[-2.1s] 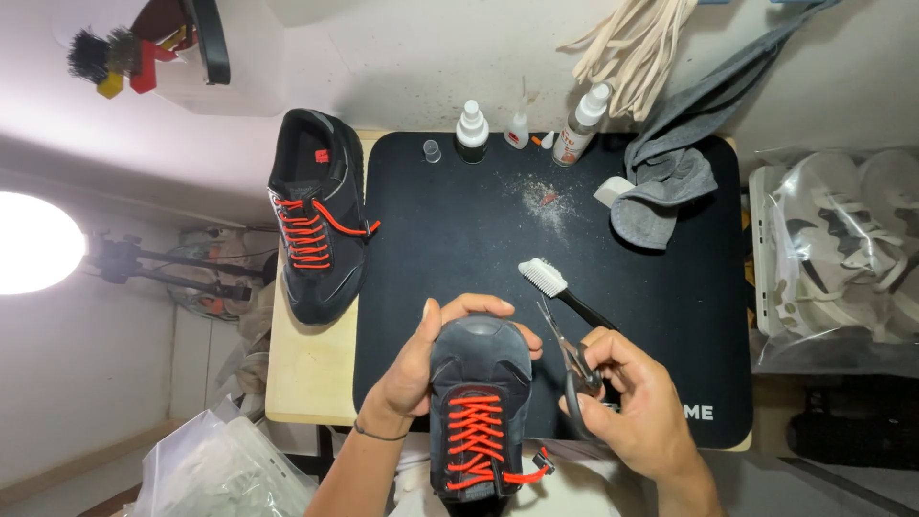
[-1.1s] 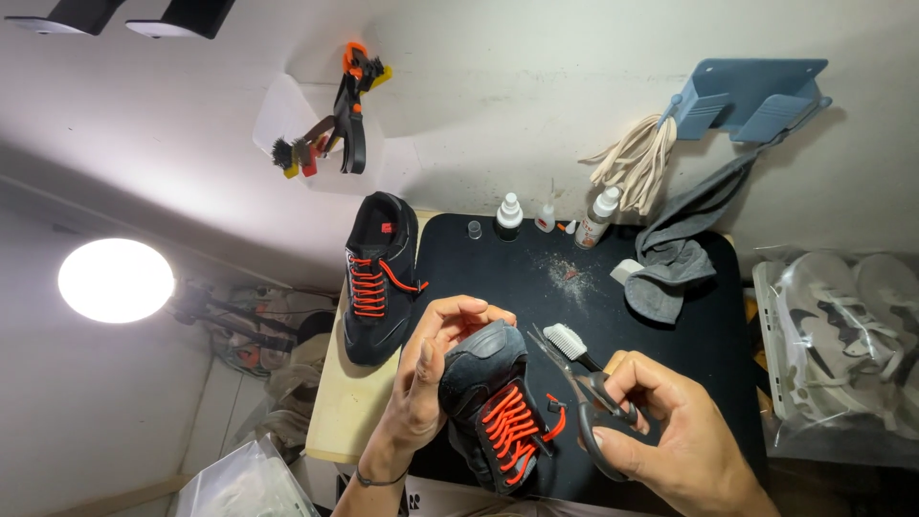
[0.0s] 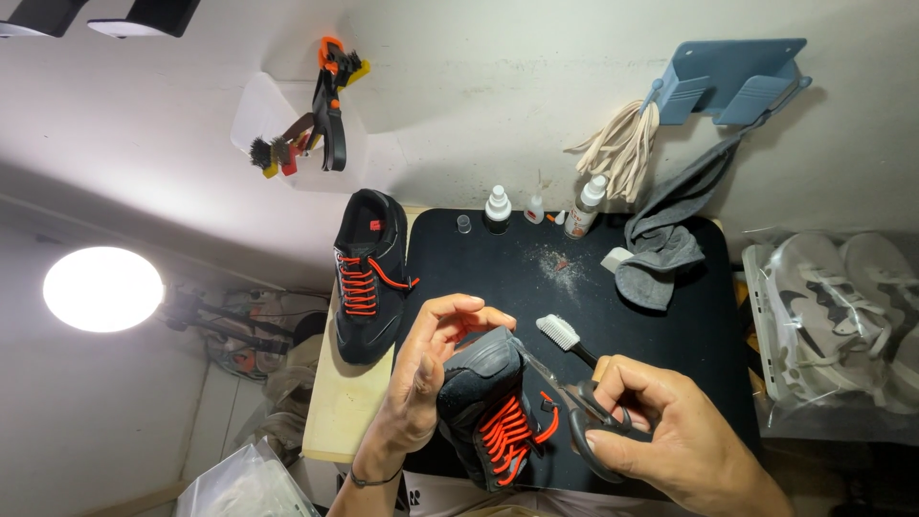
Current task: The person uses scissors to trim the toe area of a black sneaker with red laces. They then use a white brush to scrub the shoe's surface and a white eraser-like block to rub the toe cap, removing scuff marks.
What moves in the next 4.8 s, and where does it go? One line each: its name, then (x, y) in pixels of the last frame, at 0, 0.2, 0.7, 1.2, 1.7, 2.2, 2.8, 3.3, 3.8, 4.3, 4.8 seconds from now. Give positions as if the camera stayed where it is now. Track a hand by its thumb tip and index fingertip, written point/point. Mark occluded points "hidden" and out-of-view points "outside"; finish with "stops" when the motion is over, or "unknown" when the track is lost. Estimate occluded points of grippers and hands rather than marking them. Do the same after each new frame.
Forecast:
black sneaker with red laces: (487, 412) (487, 413) (485, 426) (481, 443) (486, 442) (485, 440) (477, 432) (472, 429) (477, 429) (475, 428) (482, 438)
black-handled scissors: (573, 402) (572, 405) (608, 374) (577, 387) (574, 390) (572, 388) (594, 377) (562, 402) (558, 404) (572, 392) (573, 390)
left hand: (430, 364)/(480, 309) (431, 364)/(480, 310) (427, 345)/(483, 312) (432, 319)/(512, 339) (443, 320)/(520, 342) (446, 317)/(524, 341) (441, 312)/(517, 334) (444, 307)/(516, 334) (444, 308)/(519, 333) (438, 310)/(512, 331) (445, 315)/(518, 364)
right hand: (588, 439)/(617, 431) (588, 441)/(615, 435) (598, 420)/(616, 398) (579, 435)/(603, 402) (577, 432)/(597, 404) (577, 416)/(601, 401) (585, 419)/(597, 391) (553, 438)/(578, 420) (547, 431)/(569, 425) (561, 429)/(583, 414) (568, 430)/(594, 408)

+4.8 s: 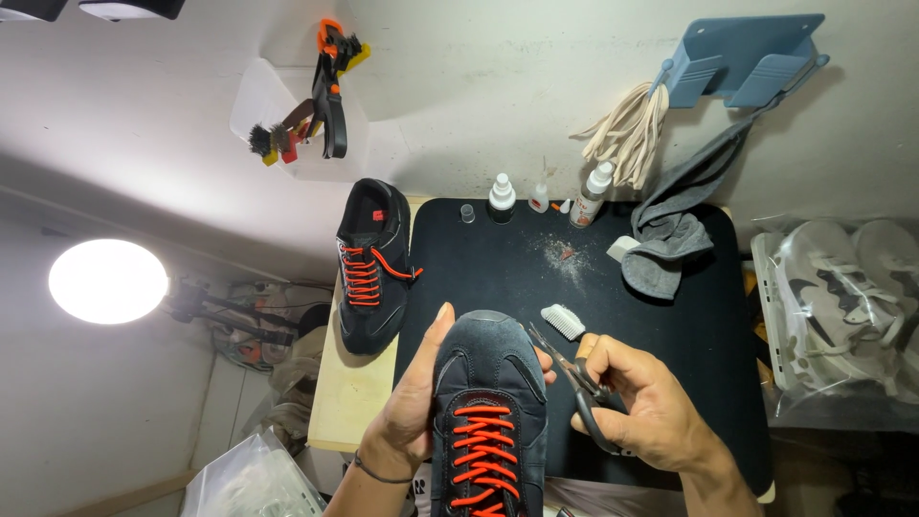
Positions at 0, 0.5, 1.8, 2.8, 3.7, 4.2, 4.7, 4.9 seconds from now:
black sneaker with red laces: (487, 429) (489, 433) (483, 415) (498, 398) (500, 396) (503, 397) (494, 405) (494, 406)
black-handled scissors: (579, 381) (586, 383) (581, 381) (569, 359) (560, 361) (564, 361) (571, 367) (572, 371)
left hand: (449, 306)/(523, 354) (458, 309)/(522, 340) (449, 299)/(519, 346) (440, 285)/(518, 308) (448, 282)/(521, 306) (452, 282)/(528, 311) (453, 284)/(531, 318) (455, 287)/(521, 323)
right hand: (573, 421)/(600, 399) (585, 425)/(616, 403) (577, 409)/(589, 404) (569, 386)/(586, 380) (556, 386)/(581, 379) (558, 382)/(584, 378) (563, 394)/(579, 382) (566, 396)/(580, 389)

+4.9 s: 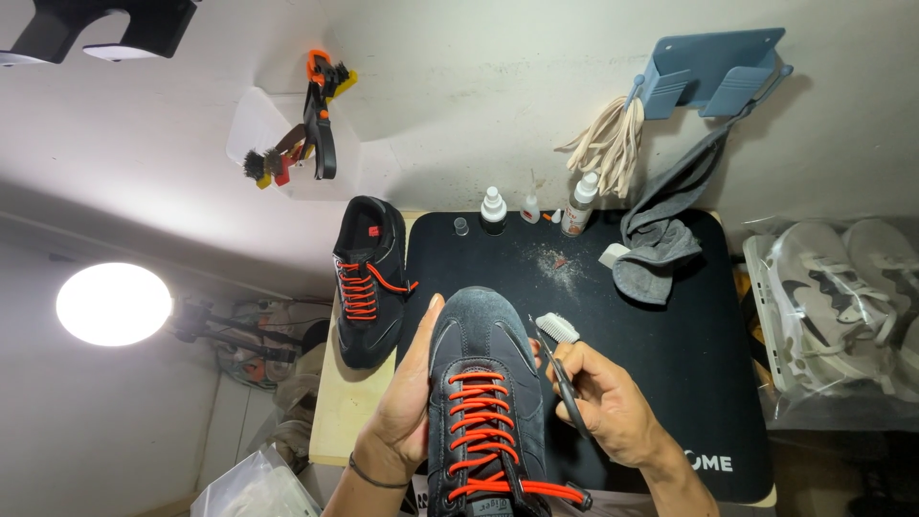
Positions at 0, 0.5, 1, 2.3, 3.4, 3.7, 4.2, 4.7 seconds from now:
black-handled scissors: (560, 378) (555, 393) (555, 382) (572, 352) (601, 318) (622, 321) stops
left hand: (442, 299)/(506, 331) (442, 298)/(509, 328) (440, 298)/(506, 329) (444, 305)/(509, 321) (460, 301)/(516, 348) (464, 300)/(520, 325) (466, 297)/(513, 319) (462, 297)/(512, 323)
right hand: (555, 402)/(569, 395) (546, 415)/(560, 410) (547, 408)/(563, 409) (573, 384)/(592, 374) (599, 337)/(616, 341) (617, 336)/(638, 340) (613, 339)/(645, 333) (619, 335)/(640, 329)

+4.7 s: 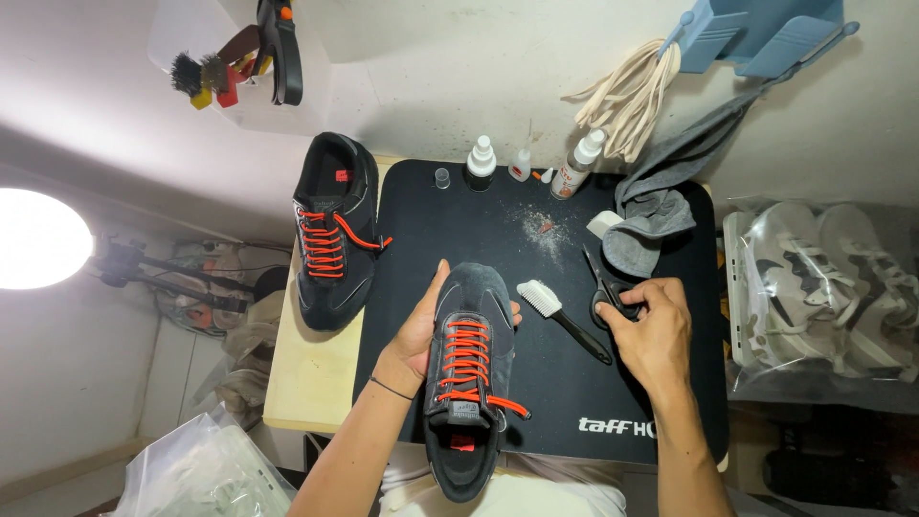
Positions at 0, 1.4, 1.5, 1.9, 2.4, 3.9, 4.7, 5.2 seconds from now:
black sneaker with red laces: (468, 376) (476, 377) (477, 373) (479, 380) (479, 380) (455, 375) (466, 372) (483, 360)
white brush with black handle: (557, 314) (509, 309) (534, 272) (509, 305) (517, 293) (549, 312) (539, 313) (525, 318)
left hand: (445, 261)/(500, 294) (456, 273)/(500, 291) (462, 263)/(515, 290) (460, 278)/(496, 288) (461, 275)/(503, 287) (427, 367)/(439, 322) (466, 429)/(448, 395) (455, 347)/(467, 354)
right hand: (603, 309)/(625, 304) (516, 311)/(519, 294) (545, 273)/(549, 271) (515, 298)/(520, 300) (521, 289)/(526, 288) (554, 323)/(555, 306) (557, 316)/(556, 302) (534, 327)/(531, 315)

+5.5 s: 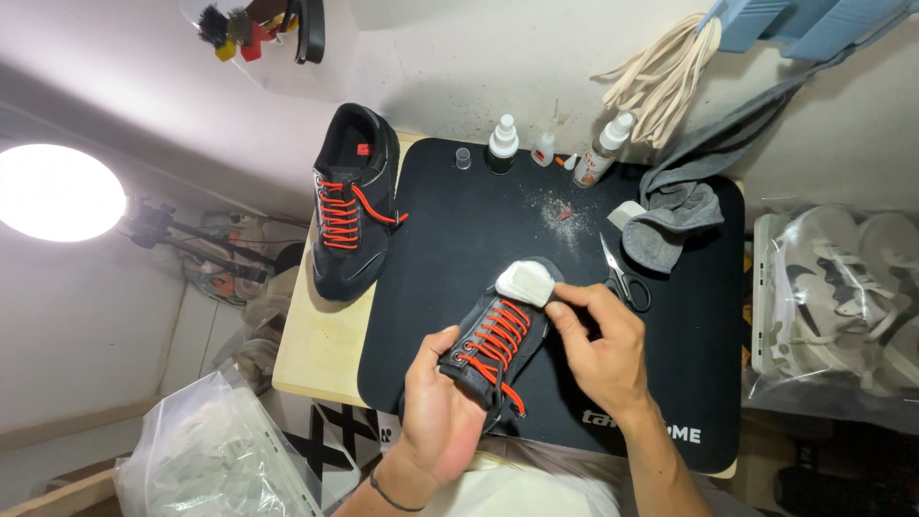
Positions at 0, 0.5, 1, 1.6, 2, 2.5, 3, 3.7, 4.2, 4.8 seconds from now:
black sneaker with red laces: (492, 342) (455, 329) (446, 335) (436, 340) (436, 343) (434, 342) (445, 335) (473, 342) (472, 336) (472, 333)
white brush with black handle: (544, 293) (604, 270) (549, 301) (585, 292) (550, 314) (609, 278) (569, 313) (544, 307) (554, 282) (560, 279)
left hand: (456, 325)/(498, 327) (452, 352)/(495, 365) (506, 382)/(490, 319) (527, 400)/(492, 336) (521, 403)/(481, 404) (489, 416)/(464, 439) (448, 380)/(499, 369) (402, 293)/(490, 304) (396, 289)/(485, 301) (394, 289)/(484, 300)
right hand: (555, 307)/(554, 291) (604, 286)/(617, 275) (557, 317)/(560, 303) (585, 312)/(593, 297) (560, 325)/(564, 312) (602, 302)/(613, 294) (585, 324)/(597, 308) (560, 316)/(562, 306) (561, 295)/(564, 285) (567, 293)/(571, 282)

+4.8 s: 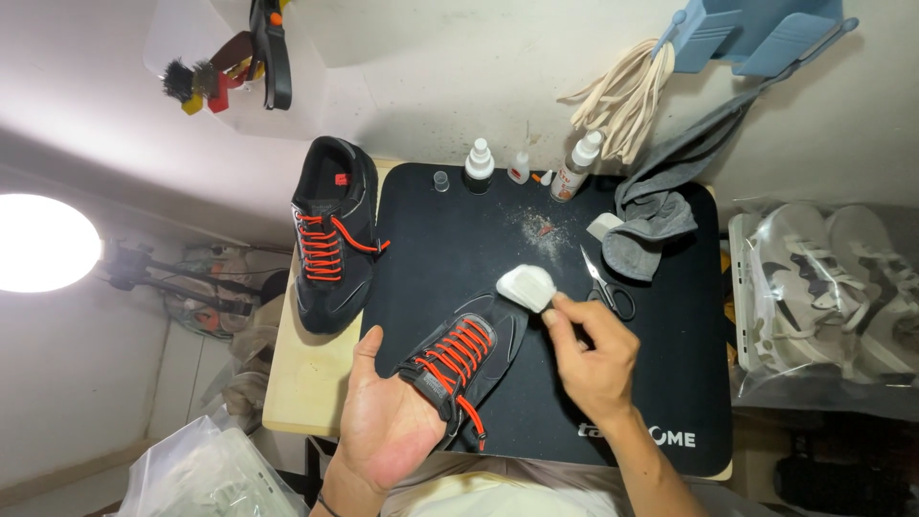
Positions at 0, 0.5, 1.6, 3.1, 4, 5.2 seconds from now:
white brush with black handle: (544, 300) (549, 293) (499, 327) (495, 339) (527, 300) (546, 308)
right hand: (553, 314)/(555, 303) (554, 309)/(557, 296) (515, 341)/(513, 325) (512, 345)/(510, 329) (533, 322)/(535, 309) (552, 327)/(541, 317)

